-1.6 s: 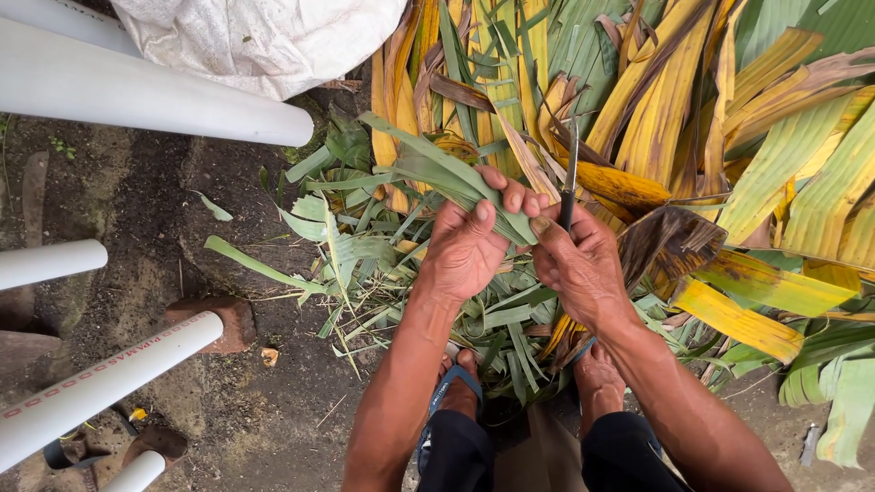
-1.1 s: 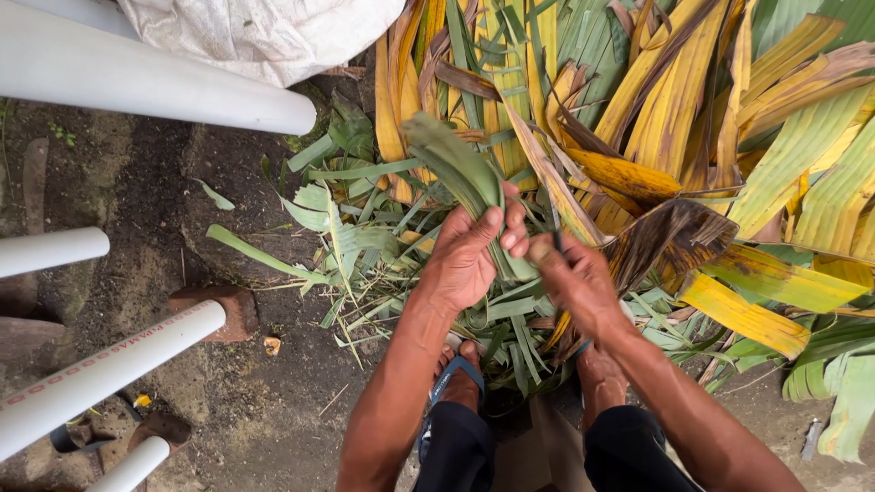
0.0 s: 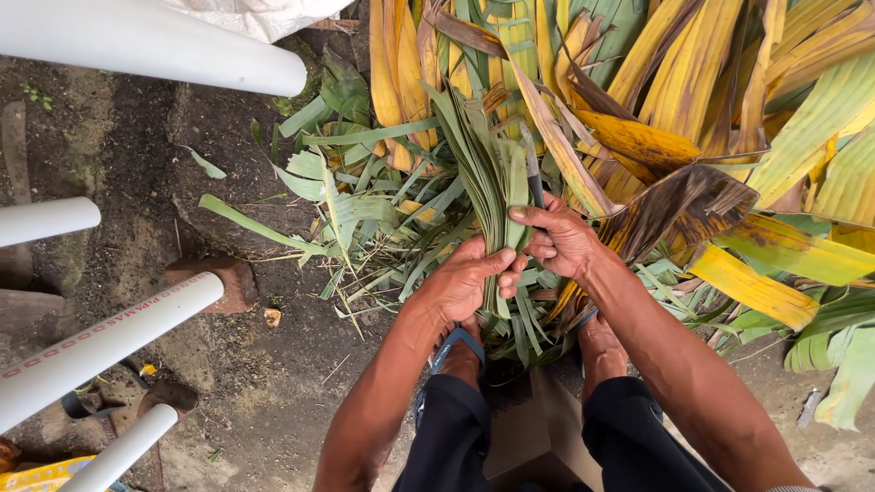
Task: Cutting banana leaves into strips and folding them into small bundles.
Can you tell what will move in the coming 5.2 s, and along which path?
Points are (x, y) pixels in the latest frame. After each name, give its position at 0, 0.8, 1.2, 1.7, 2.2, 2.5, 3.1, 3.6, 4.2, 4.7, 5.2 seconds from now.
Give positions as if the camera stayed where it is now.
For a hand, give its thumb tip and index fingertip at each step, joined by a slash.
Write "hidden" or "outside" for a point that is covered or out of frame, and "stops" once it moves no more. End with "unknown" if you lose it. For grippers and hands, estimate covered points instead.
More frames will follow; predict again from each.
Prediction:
small knife with black handle: (535, 180) (622, 96) (570, 159) (548, 167) (529, 174) (520, 204) (521, 223) (525, 233) (543, 220) (538, 224) (536, 231)
bundle of green and yellow banana leaf strips: (492, 191) (519, 136) (480, 164) (492, 157) (488, 167) (447, 154) (437, 156) (449, 163) stops
left hand: (514, 256)/(514, 254) (540, 243)/(508, 188) (484, 204)/(495, 194) (510, 233)/(502, 220) (486, 191)/(499, 189) (450, 158)/(466, 150) (439, 152)/(452, 147) (448, 157)/(467, 153) (453, 158)/(477, 153) (456, 162)/(480, 155) (450, 162)/(473, 153)
right hand: (515, 216)/(522, 207) (553, 125)/(574, 122) (547, 161)/(548, 166) (478, 202)/(522, 169) (489, 183)/(519, 160) (491, 218)/(495, 221) (494, 224)/(492, 209) (484, 247)/(496, 224) (498, 250)/(509, 227) (500, 249)/(506, 236) (504, 240)/(507, 231)

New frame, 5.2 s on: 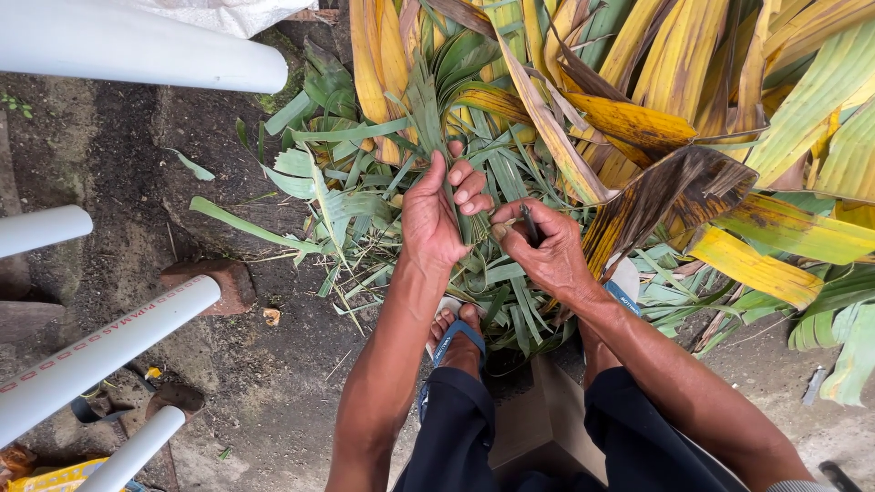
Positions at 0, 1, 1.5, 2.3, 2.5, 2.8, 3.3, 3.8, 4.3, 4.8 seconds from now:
small knife with black handle: (528, 220) (519, 221) (521, 231) (530, 220) (525, 225) (527, 231) (535, 222) (511, 230) (528, 225) (518, 218)
left hand: (437, 153)/(460, 143) (436, 149)/(459, 143) (429, 144)/(452, 138) (451, 150)/(476, 146) (452, 149)/(476, 146) (453, 151)/(479, 147) (452, 151)/(477, 148) (444, 148)/(466, 145) (444, 150)/(461, 150) (443, 153)/(461, 154)
right hand: (496, 230)/(498, 222) (502, 222)/(499, 218) (491, 240)/(500, 217) (484, 243)/(493, 229) (484, 248)/(491, 221) (479, 243)/(483, 229) (540, 245)/(522, 211) (512, 240)/(518, 220) (503, 223)/(509, 218) (514, 224)/(511, 220)

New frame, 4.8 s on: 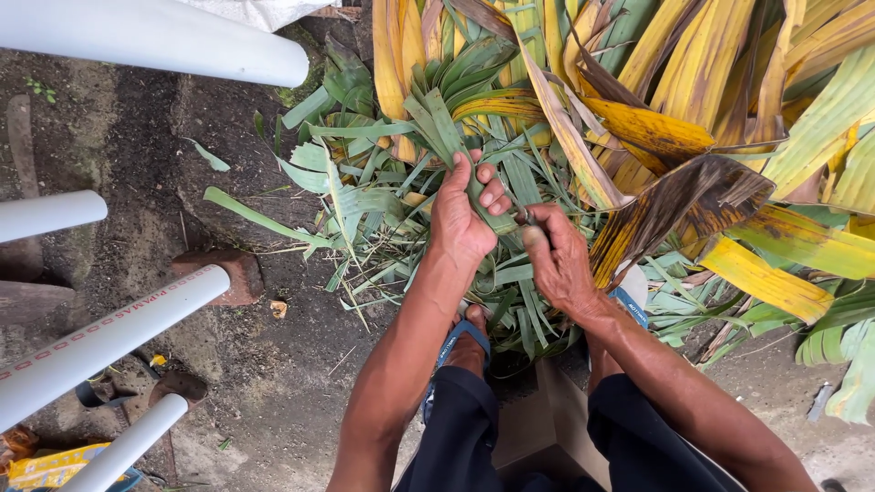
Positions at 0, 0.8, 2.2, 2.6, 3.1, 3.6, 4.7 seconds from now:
small knife with black handle: (530, 220) (522, 236) (546, 203) (517, 209) (530, 187) (629, 270) (688, 472)
bundle of green and yellow banana leaf strips: (459, 159) (458, 165) (480, 158) (483, 171) (499, 159) (522, 296) (611, 438)
left hand: (458, 153)/(476, 155) (453, 151)/(477, 151) (464, 187)/(487, 195) (468, 195)/(485, 208) (474, 187)/(492, 191) (491, 406)/(536, 260) outside/(600, 391)
right hand: (526, 225)/(523, 222) (522, 250)/(521, 231) (542, 192)/(526, 205) (527, 200)/(491, 190) (540, 182)/(511, 152) (661, 267)/(591, 180) outside/(669, 381)

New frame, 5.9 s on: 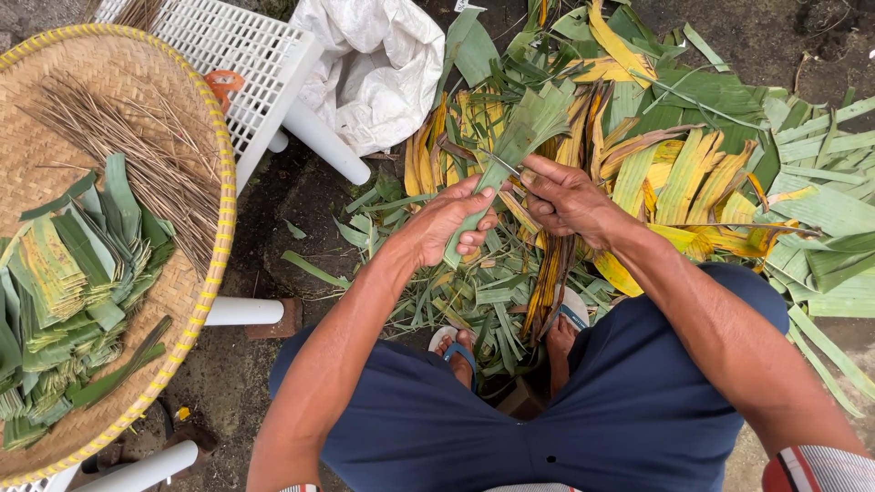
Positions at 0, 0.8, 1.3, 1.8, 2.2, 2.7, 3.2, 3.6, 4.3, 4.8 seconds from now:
small knife with black handle: (517, 172) (520, 180) (510, 203) (503, 243) (501, 254) (500, 257) (572, 179) (548, 196) (528, 153) (564, 145)
bundle of green and yellow banana leaf strips: (503, 167) (471, 241) (466, 263) (436, 301) (425, 305) (423, 311) (369, 347) (461, 251) (507, 194) (585, 160)
left hand: (492, 191)/(505, 180) (489, 192)/(499, 178) (483, 222)/(489, 221) (479, 267)/(467, 248) (461, 277)/(456, 255) (455, 283)/(457, 263) (423, 325)/(421, 335) (461, 208)/(450, 194) (504, 137)/(498, 130) (419, 216)/(419, 176)
right hand: (530, 181)/(518, 155) (538, 190)/(492, 165) (522, 214)/(521, 223) (519, 255)/(514, 269) (517, 264)/(511, 278) (515, 269)/(509, 285) (581, 216)/(580, 225) (546, 191)/(533, 209) (503, 174)/(510, 175) (587, 144)/(617, 145)

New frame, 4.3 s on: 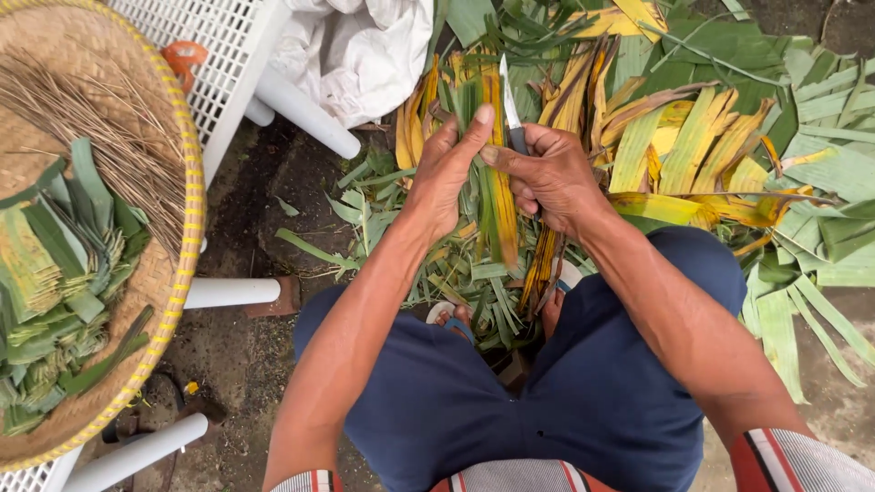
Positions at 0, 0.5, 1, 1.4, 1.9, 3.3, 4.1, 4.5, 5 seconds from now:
small knife with black handle: (514, 126) (555, 114) (590, 104) (617, 96) (581, 121) (560, 147) (560, 185) (553, 182) (543, 187)
bundle of green and yellow banana leaf strips: (492, 171) (578, 131) (606, 133) (584, 136) (558, 165) (524, 188) (476, 162) (458, 160) (445, 164)
small bunch of green leaf strips: hidden hidden (118, 186) outside hidden hidden hidden hidden hidden
left hand: (485, 110)/(484, 99) (404, 195)/(403, 151) (151, 224)/(121, 178) outside unknown
right hand: (487, 149)/(496, 149) (580, 112)/(613, 112) (615, 91)/(627, 98) (595, 107)/(620, 113) (554, 143)/(573, 145) (537, 188)/(536, 187) (528, 213)/(526, 202) (526, 213)/(525, 203) (517, 214)/(515, 203)

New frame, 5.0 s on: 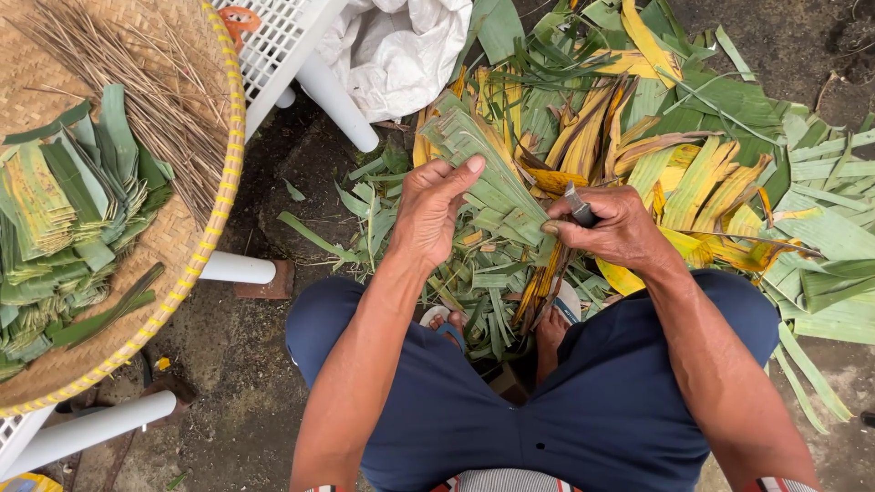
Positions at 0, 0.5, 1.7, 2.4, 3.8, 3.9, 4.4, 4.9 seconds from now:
small knife with black handle: (578, 206) (554, 193) (522, 191) (522, 256) (517, 195) (523, 193) (526, 202) (522, 209)
bundle of green and yellow banana leaf strips: (485, 171) (453, 154) (442, 139) (435, 124) (459, 148) (465, 150) (470, 138) (465, 138)
left hand: (477, 168)/(463, 187) (458, 184)/(455, 194) (442, 124)/(467, 122) (475, 142)/(475, 124) (408, 145)/(492, 130) (402, 142)/(495, 125) (493, 162)/(499, 120) (480, 155)/(497, 125)
right hand: (548, 229)/(548, 218) (523, 240)/(519, 181) (509, 195)/(497, 208) (499, 236)/(478, 237) (495, 219)/(500, 216) (497, 216)/(503, 214) (503, 217)/(506, 218) (502, 220)/(502, 227)

